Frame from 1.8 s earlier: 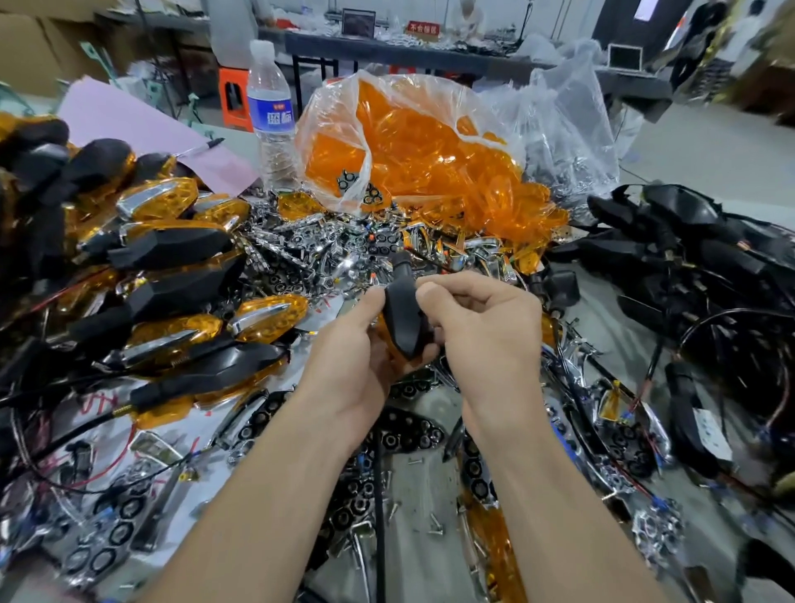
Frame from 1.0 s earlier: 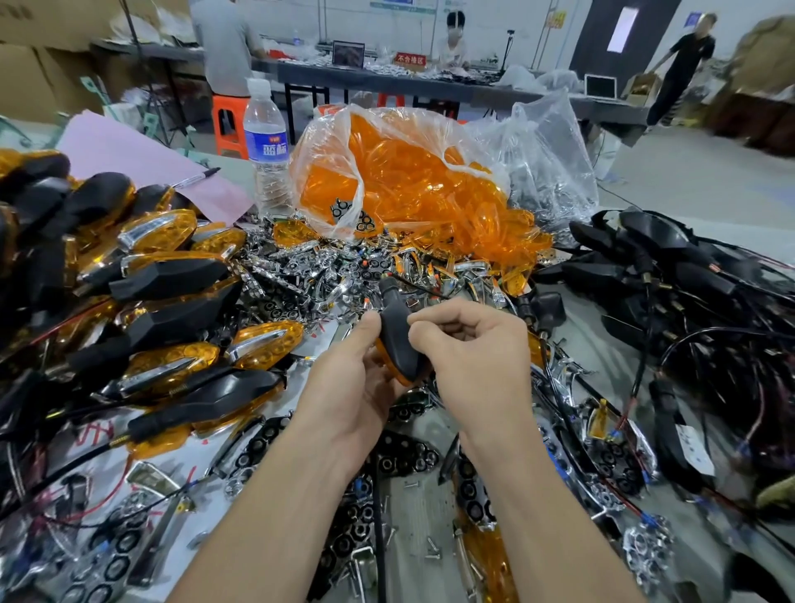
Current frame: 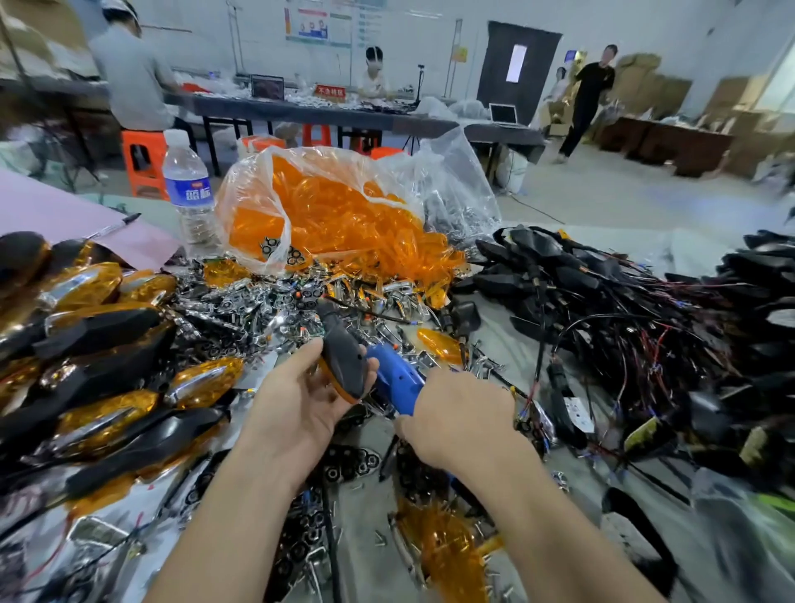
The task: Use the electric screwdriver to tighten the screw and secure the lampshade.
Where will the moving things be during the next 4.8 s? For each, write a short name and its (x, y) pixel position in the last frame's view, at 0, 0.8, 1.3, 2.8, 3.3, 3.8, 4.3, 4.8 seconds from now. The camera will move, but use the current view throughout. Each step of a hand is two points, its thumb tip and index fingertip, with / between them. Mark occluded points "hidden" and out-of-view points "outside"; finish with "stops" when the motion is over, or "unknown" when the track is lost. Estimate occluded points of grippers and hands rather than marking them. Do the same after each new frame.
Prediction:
assembled black and amber turn signal: (344, 358) (281, 343) (310, 394) (300, 411) (285, 415) (216, 429) (218, 416) (245, 359)
blue electric screwdriver: (404, 385) (494, 280) (519, 293) hidden (518, 362) (487, 354) (474, 360) (408, 405)
left hand: (322, 341)/(353, 345) (260, 327)/(307, 333) (292, 365)/(324, 378) (294, 381)/(302, 404) (291, 379)/(295, 406) (220, 376)/(243, 415) (234, 370)/(257, 356) (281, 373)/(286, 330)
right hand: (404, 407)/(433, 399) (466, 294)/(487, 287) (482, 303)/(490, 289) unknown

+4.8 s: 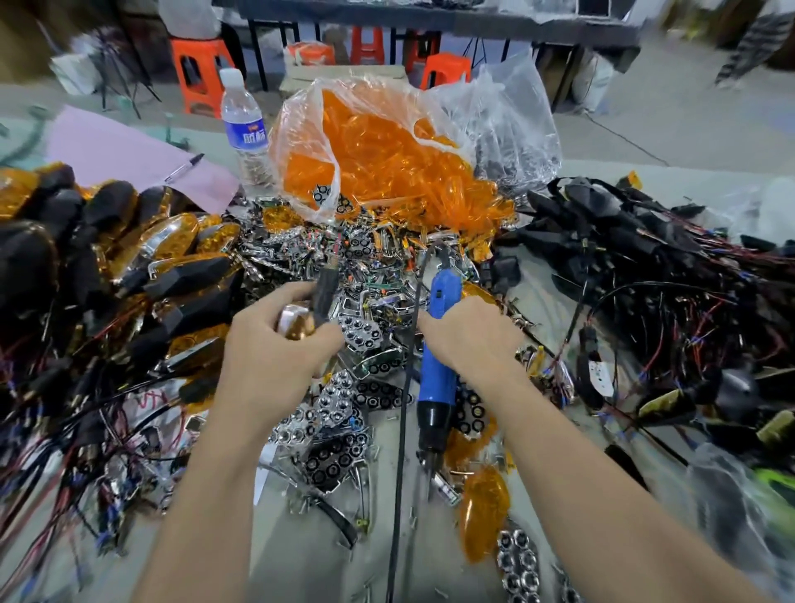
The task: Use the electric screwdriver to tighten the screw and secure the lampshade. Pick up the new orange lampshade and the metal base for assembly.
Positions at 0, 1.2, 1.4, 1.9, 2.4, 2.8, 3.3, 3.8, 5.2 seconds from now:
assembled black and amber turn signal: (304, 317) (173, 204) (180, 238) (179, 232) stops
blue electric screwdriver: (440, 354) (422, 384) stops
orange lampshade: (477, 295) (477, 295) (477, 295) (477, 295) (477, 295) (477, 295) (477, 295) (464, 294) (416, 311)
black lamp housing with LED board and cable: hidden hidden hidden hidden hidden hidden (502, 315) hidden (454, 305)
left hand: (333, 330)/(337, 295) (159, 239)/(165, 194) (154, 263)/(159, 228) (293, 313)/(295, 248) (484, 345)/(514, 314) (472, 316)/(479, 303) (477, 350)/(484, 345) (436, 332)/(454, 328) (423, 324)/(418, 303)
right hand: (417, 308)/(458, 327) (185, 421)/(157, 385) (257, 404)/(230, 384) (413, 367)/(393, 349) (503, 363)/(523, 386) (540, 319)/(539, 349) (513, 344)/(529, 376) (475, 301)/(469, 295) (466, 296)/(476, 273)

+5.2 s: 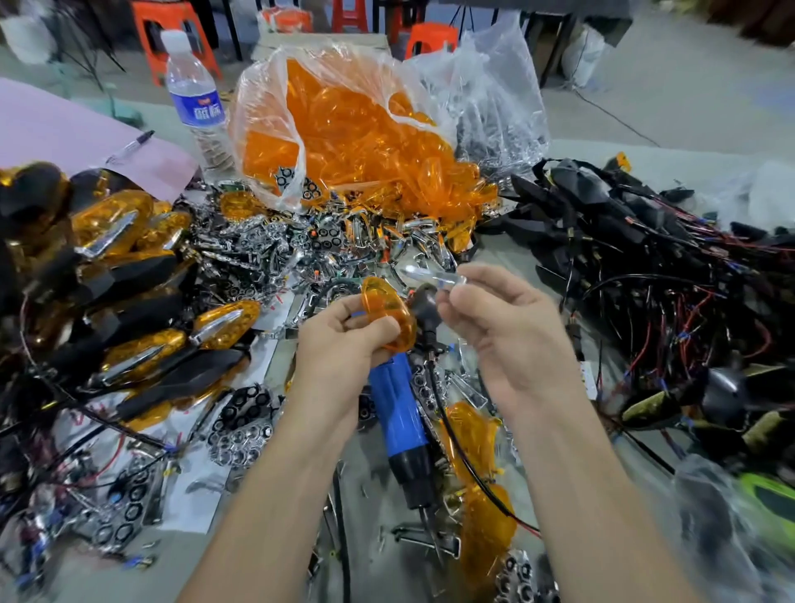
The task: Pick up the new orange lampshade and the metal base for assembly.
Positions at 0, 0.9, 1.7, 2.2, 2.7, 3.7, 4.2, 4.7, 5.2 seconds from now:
orange lampshade: (388, 313) (390, 320) (390, 332) (390, 338) (394, 347) (401, 378) (366, 365) (299, 362) (250, 379)
chrome trim strip: (432, 276) (408, 324) (401, 340) (401, 346) (413, 361) (424, 387) (388, 358) hidden hidden
black lamp housing with LED board and cable: (425, 307) (425, 307) (425, 307) (425, 307) (425, 307) (425, 307) (425, 307) (421, 300) (420, 290)
left hand: (395, 327)/(390, 304) (393, 326)/(404, 313) (392, 324)/(391, 312) (396, 325)/(399, 317) (399, 355)/(375, 348) (426, 403)/(445, 367) (395, 377)/(402, 359) (316, 349)/(314, 317) (402, 309)/(392, 266)
right hand: (440, 301)/(451, 275) (416, 347)/(407, 343) (401, 368)/(386, 351) (393, 367)/(384, 360) (409, 375)/(411, 374) (425, 406)/(429, 360) (426, 370)/(424, 349) (426, 325)/(442, 342) (476, 350)/(437, 369)

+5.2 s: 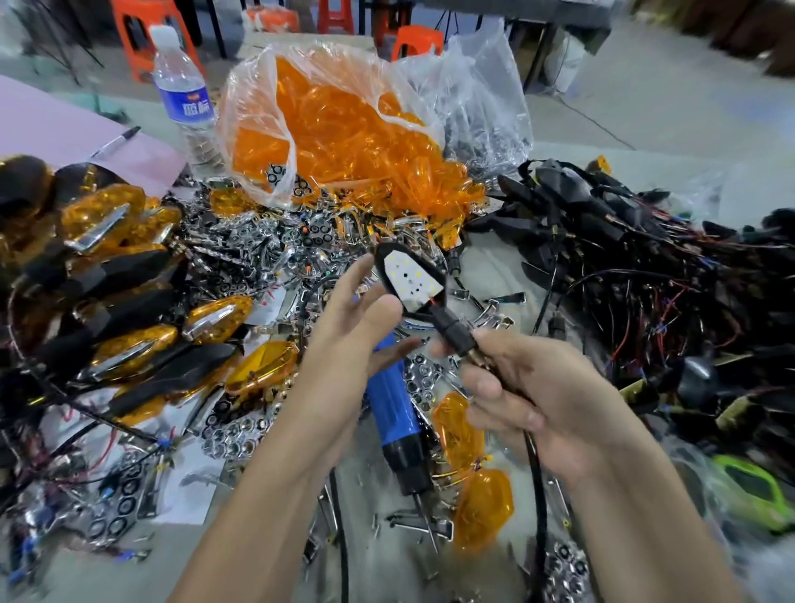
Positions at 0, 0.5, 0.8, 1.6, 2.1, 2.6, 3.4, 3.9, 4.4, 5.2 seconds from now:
black lamp housing with LED board and cable: (412, 281) (380, 340) (348, 338) (141, 357) (134, 358) (316, 323) (362, 337) (365, 351) (376, 366) (381, 352)
chrome multi-hole reflector: hidden hidden hidden (244, 440) (227, 412) (352, 306) (367, 327) (387, 305) (382, 360) (386, 344)
left hand: (395, 300)/(385, 260) (382, 329)/(400, 309) (356, 327)/(374, 314) (142, 345)/(152, 322) (139, 349)/(152, 322) (323, 309)/(329, 286) (359, 313)/(377, 298) (360, 316)/(381, 301) (357, 315)/(395, 320) (378, 326)/(396, 311)
right hand: (467, 339)/(429, 357) (409, 356)/(400, 337) (358, 346)/(339, 329) (269, 423)/(255, 397) (245, 406)/(239, 407) (368, 323)/(369, 313) (373, 347)/(374, 353) (402, 315)/(397, 312) (392, 361)/(406, 376) (404, 341)/(381, 326)

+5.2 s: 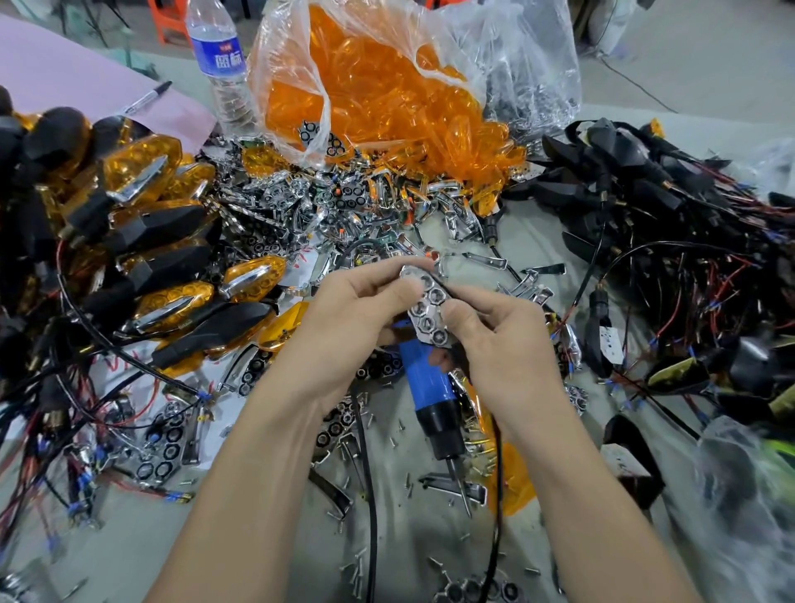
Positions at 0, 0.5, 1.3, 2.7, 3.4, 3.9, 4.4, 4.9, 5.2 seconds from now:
black lamp housing with LED board and cable: (425, 311) (401, 306) (412, 314) (430, 318) (439, 291) (370, 294) (314, 296) (362, 306) (288, 298)
chrome multi-hole reflector: (426, 306) (396, 303) (408, 313) (426, 314) (429, 285) (362, 289) (310, 291) (361, 301) (285, 292)
spare orange lampshade: (491, 396) (491, 396) (491, 396) (491, 396) (491, 396) (491, 396) (491, 396) (498, 369) (493, 373)
left hand: (418, 287)/(438, 271) (367, 283)/(389, 260) (383, 295)/(401, 280) (415, 301)/(438, 287) (428, 289)/(441, 285) (355, 286)/(370, 288) (297, 284)/(307, 292) (353, 292)/(369, 305) (273, 284)/(279, 289)
right hand: (444, 303)/(422, 286) (467, 369)/(456, 367) (457, 352)/(448, 338) (431, 320)/(436, 348) (435, 310)/(439, 301) (512, 297)/(504, 320) (484, 342)/(462, 319) (511, 358)/(511, 355) (498, 336)/(484, 323)

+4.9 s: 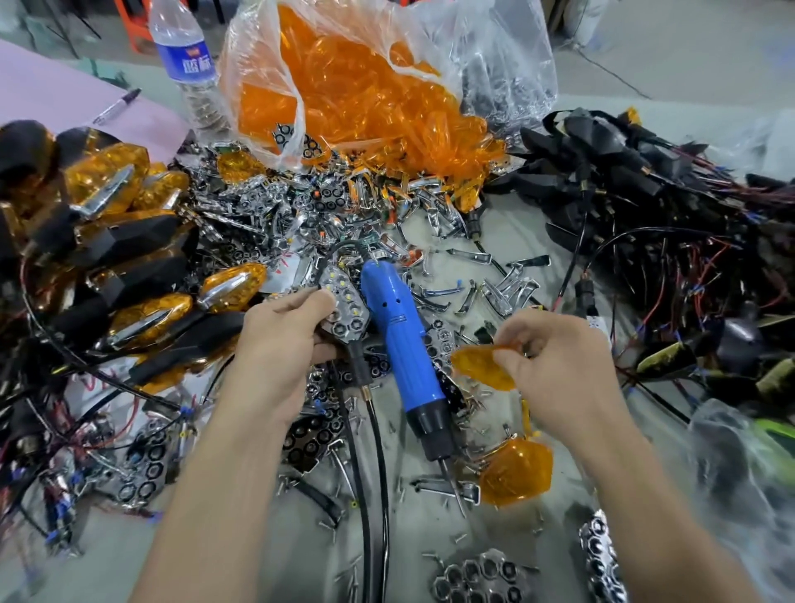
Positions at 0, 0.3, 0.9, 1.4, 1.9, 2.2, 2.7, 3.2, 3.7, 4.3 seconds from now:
orange lampshade: (288, 332) (288, 332) (255, 337) (261, 277) (326, 269) (334, 276) (314, 300) (348, 293) (383, 301) (442, 255)
chrome trim strip: hidden hidden hidden hidden (365, 291) (374, 295) (353, 322) (384, 345) (388, 331) (440, 283)
black lamp housing with LED board and cable: (344, 310) (267, 305) (218, 334) (284, 302) (331, 300) (333, 287) (325, 316) (366, 291) (382, 319) (410, 281)
chrome multi-hole reflector: (343, 305) (264, 299) (216, 329) hidden hidden hidden hidden hidden hidden hidden
left hand: (335, 296)/(351, 308) (252, 292)/(257, 297) (212, 324)/(224, 327) (291, 287)/(295, 271) (324, 297)/(341, 278) (333, 309)/(333, 276) (333, 281)/(344, 269) (380, 310)/(392, 272) (385, 248)/(406, 256) (453, 325)/(443, 258)
right hand: (499, 353)/(498, 351) (484, 332)/(469, 320) (270, 323)/(281, 300) (297, 321)/(304, 296) (345, 320)/(342, 263) (351, 325)/(349, 271) (338, 339)/(307, 268) (389, 314)/(364, 252) (383, 305)/(374, 249) (426, 297)/(407, 270)

